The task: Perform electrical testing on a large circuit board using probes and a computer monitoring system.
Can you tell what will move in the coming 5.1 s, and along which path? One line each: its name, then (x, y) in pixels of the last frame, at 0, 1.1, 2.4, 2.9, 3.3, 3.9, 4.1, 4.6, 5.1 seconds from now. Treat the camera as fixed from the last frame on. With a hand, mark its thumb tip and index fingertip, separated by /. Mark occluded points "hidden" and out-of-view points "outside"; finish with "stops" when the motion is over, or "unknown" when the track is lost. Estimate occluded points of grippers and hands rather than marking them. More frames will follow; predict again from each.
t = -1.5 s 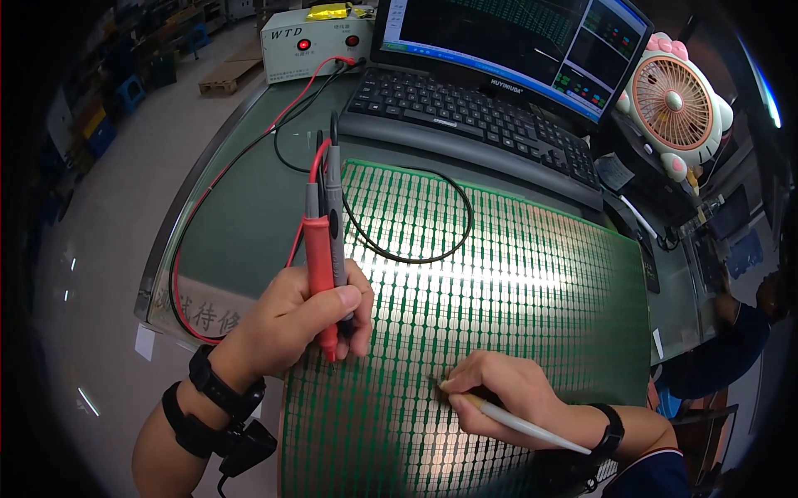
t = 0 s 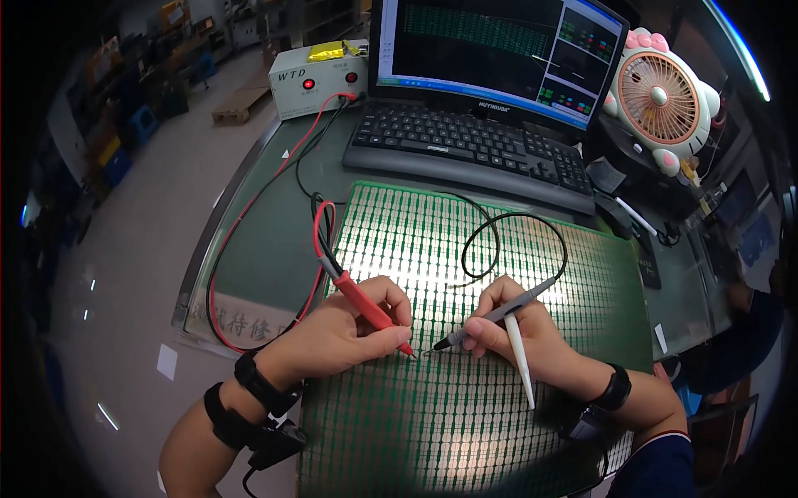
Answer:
large green circuit board: (474, 336) (474, 336) (486, 324) (506, 357) (542, 424) hidden hidden (738, 351) (661, 415)
red test probe: (368, 309) (399, 305) (204, 309) stops
gray test probe: (493, 316) (483, 305) (217, 280) stops
white pen-shaped scraper tool: (519, 355) (512, 357) (568, 412) outside hidden hidden hidden hidden hidden
left hand: (409, 338)/(401, 326) (429, 342)/(439, 307) (308, 440)/(329, 436) (343, 478)/(370, 456) outside (415, 428)/(408, 330) (510, 434)/(488, 295) (686, 462)/(709, 375) (662, 416)/(663, 403)
right hand: (471, 321)/(482, 317) (461, 325)/(459, 310) (515, 395)/(498, 366) (586, 489)/(597, 454) outside unknown

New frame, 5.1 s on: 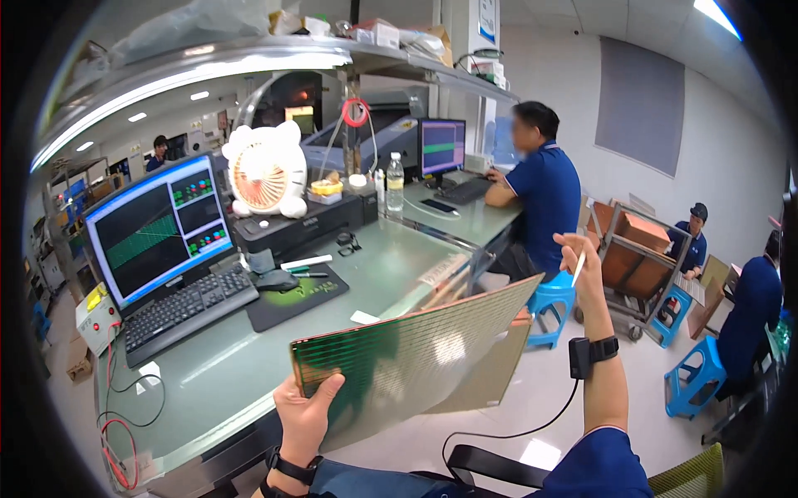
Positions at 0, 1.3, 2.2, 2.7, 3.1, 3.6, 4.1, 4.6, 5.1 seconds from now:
large green circuit board: (424, 359) (462, 370) (454, 374) (454, 374) hidden hidden hidden hidden hidden
white pen-shaped scraper tool: (579, 268) (479, 342) (492, 313) (174, 344) (153, 365) stops
left hand: (336, 375)/(331, 366) (312, 471)/(318, 462) (320, 465)/(358, 455) outside outside (160, 470)/(157, 466) stops
right hand: (559, 252)/(558, 242) (475, 344)/(479, 344) (488, 304)/(492, 298) (221, 343)/(228, 331) (184, 366)/(187, 351) (115, 323)/(117, 318) (107, 306)/(112, 296) (105, 299)/(107, 294) (106, 299)/(107, 294)

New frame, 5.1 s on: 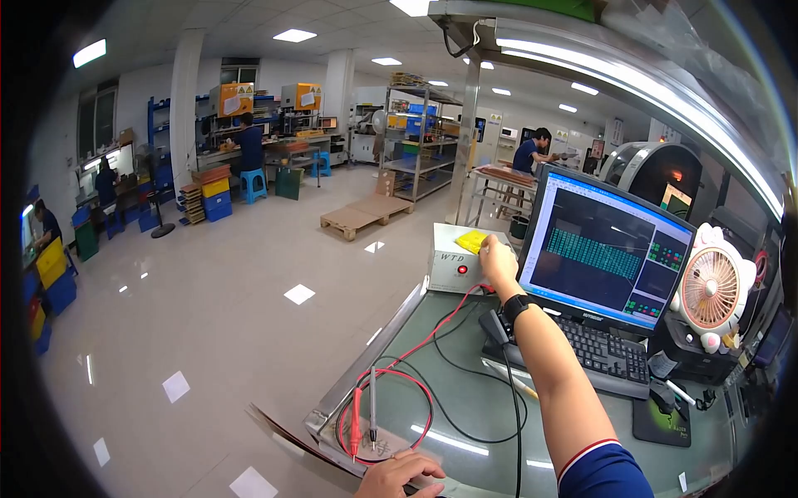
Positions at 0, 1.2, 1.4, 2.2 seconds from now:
yellow plastic packet: (473, 242) (402, 482) outside outside
left hand: (439, 486)/(436, 476) (343, 467)/(380, 438) outside/(370, 485) outside
right hand: (485, 250)/(487, 245) (443, 474)/(444, 471) outside outside

